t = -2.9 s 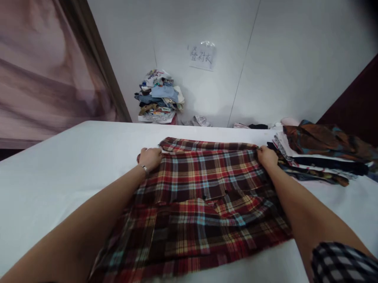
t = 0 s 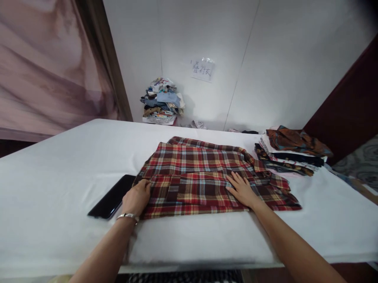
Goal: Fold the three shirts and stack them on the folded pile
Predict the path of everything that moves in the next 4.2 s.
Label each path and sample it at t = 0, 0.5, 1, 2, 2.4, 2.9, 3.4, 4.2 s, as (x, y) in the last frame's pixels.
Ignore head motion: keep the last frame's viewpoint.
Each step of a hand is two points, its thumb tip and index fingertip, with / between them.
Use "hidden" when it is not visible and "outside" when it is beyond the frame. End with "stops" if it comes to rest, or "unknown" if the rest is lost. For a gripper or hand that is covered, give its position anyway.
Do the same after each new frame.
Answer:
red and brown plaid shirt: (206, 179) (208, 179) (197, 182) (206, 184) (211, 184) (213, 185) (211, 179) (212, 189)
left hand: (149, 183)/(149, 184) (151, 179)/(151, 184) (150, 180)/(149, 183) (151, 181)/(150, 185) (156, 163)/(157, 162) (170, 154)/(172, 154) (160, 161)/(165, 160) (165, 172)/(169, 173)
right hand: (227, 187)/(226, 176) (227, 187)/(226, 177) (213, 145)/(214, 143) (254, 161)/(254, 156) (250, 181)/(252, 171) (255, 176)/(255, 168) (277, 142)/(281, 128) (272, 172)/(271, 163)

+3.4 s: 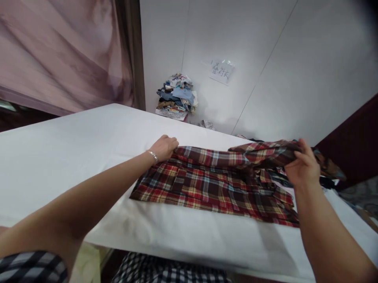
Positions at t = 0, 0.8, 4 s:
red and brown plaid shirt: (219, 179) (216, 189) (202, 183)
left hand: (171, 153)/(175, 153) (174, 164)/(177, 166) (167, 154)/(163, 155)
right hand: (292, 155)/(298, 141) (280, 184)/(280, 174) (260, 174)/(260, 170)

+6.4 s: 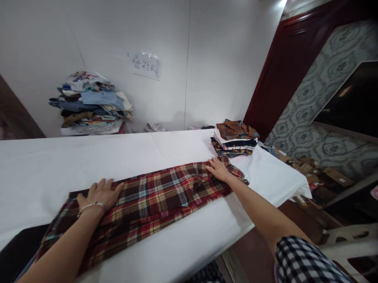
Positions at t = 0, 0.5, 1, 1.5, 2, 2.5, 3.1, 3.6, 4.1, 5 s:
red and brown plaid shirt: (155, 200) (158, 202) (180, 195) (186, 193) (190, 192) (203, 187) (200, 189) (170, 196) (171, 201) (191, 195)
left hand: (121, 182)/(113, 179) (123, 184)/(115, 181) (100, 183)/(90, 183) (96, 200)/(85, 202) (100, 206)/(91, 206) (159, 183)/(153, 174) (148, 191)/(143, 186) (108, 202)/(102, 202) (98, 219)/(90, 221) (164, 192)/(165, 184)
right hand: (205, 170)/(207, 162) (193, 171)/(194, 162) (172, 200)/(174, 184) (171, 200)/(173, 185) (173, 199)/(172, 187) (188, 178)/(185, 170) (164, 215)/(162, 196) (170, 200)/(168, 183) (156, 202)/(157, 184) (179, 180)/(171, 178)

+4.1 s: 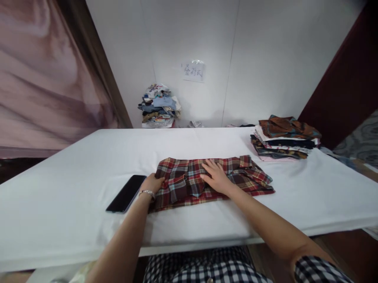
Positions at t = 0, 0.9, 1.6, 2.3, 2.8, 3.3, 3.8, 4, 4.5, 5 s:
red and brown plaid shirt: (210, 180) (227, 178) (227, 175) (224, 176) (223, 183) (223, 173) (194, 162) (192, 181) (196, 183) (195, 185)
left hand: (164, 178)/(159, 178) (207, 169)/(207, 164) (215, 190)/(214, 177) (214, 174)/(213, 167) (230, 164)/(228, 154) (229, 150)/(228, 144) (183, 171)/(177, 158) (178, 199)/(170, 182) (178, 176)/(172, 165) (170, 177)/(174, 179)
right hand: (200, 176)/(200, 164) (219, 164)/(211, 162) (227, 170)/(227, 162) (237, 174)/(237, 168) (247, 187)/(246, 188) (239, 176)/(245, 171) (219, 180)/(215, 160) (219, 198)/(213, 176) (213, 175)/(218, 160) (220, 177)/(222, 167)

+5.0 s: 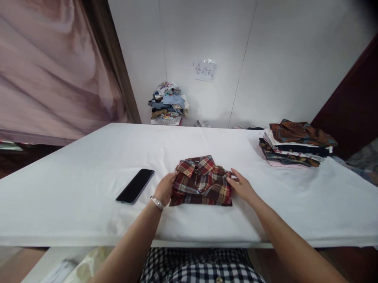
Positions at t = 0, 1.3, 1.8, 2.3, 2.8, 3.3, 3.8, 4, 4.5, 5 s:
left hand: (178, 173)/(182, 175) (180, 175)/(181, 177) (185, 163)/(181, 157) (203, 183)/(200, 170) (193, 176)/(189, 167) (193, 180)/(187, 170) (188, 176)/(184, 168) (183, 178)/(177, 171) (186, 185)/(182, 177) (182, 185)/(181, 176)
right hand: (228, 177)/(230, 168) (217, 165)/(215, 167) (210, 160)/(210, 148) (202, 180)/(203, 169) (229, 182)/(230, 173) (221, 179)/(221, 178) (211, 184)/(211, 173) (214, 186)/(212, 175) (206, 163)/(203, 159) (194, 163)/(191, 164)

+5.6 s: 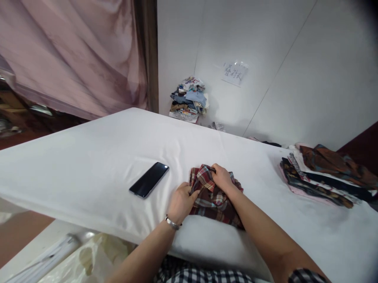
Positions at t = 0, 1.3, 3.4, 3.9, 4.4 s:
red and brown plaid shirt: (215, 197) (218, 195) (338, 157) (347, 160) (347, 160)
left hand: (197, 190)/(193, 199) (207, 195)/(207, 191) unknown
right hand: (213, 171)/(210, 170) (240, 204)/(241, 190) (358, 164)/(352, 165) (347, 176)/(350, 177) (234, 193)/(229, 190)

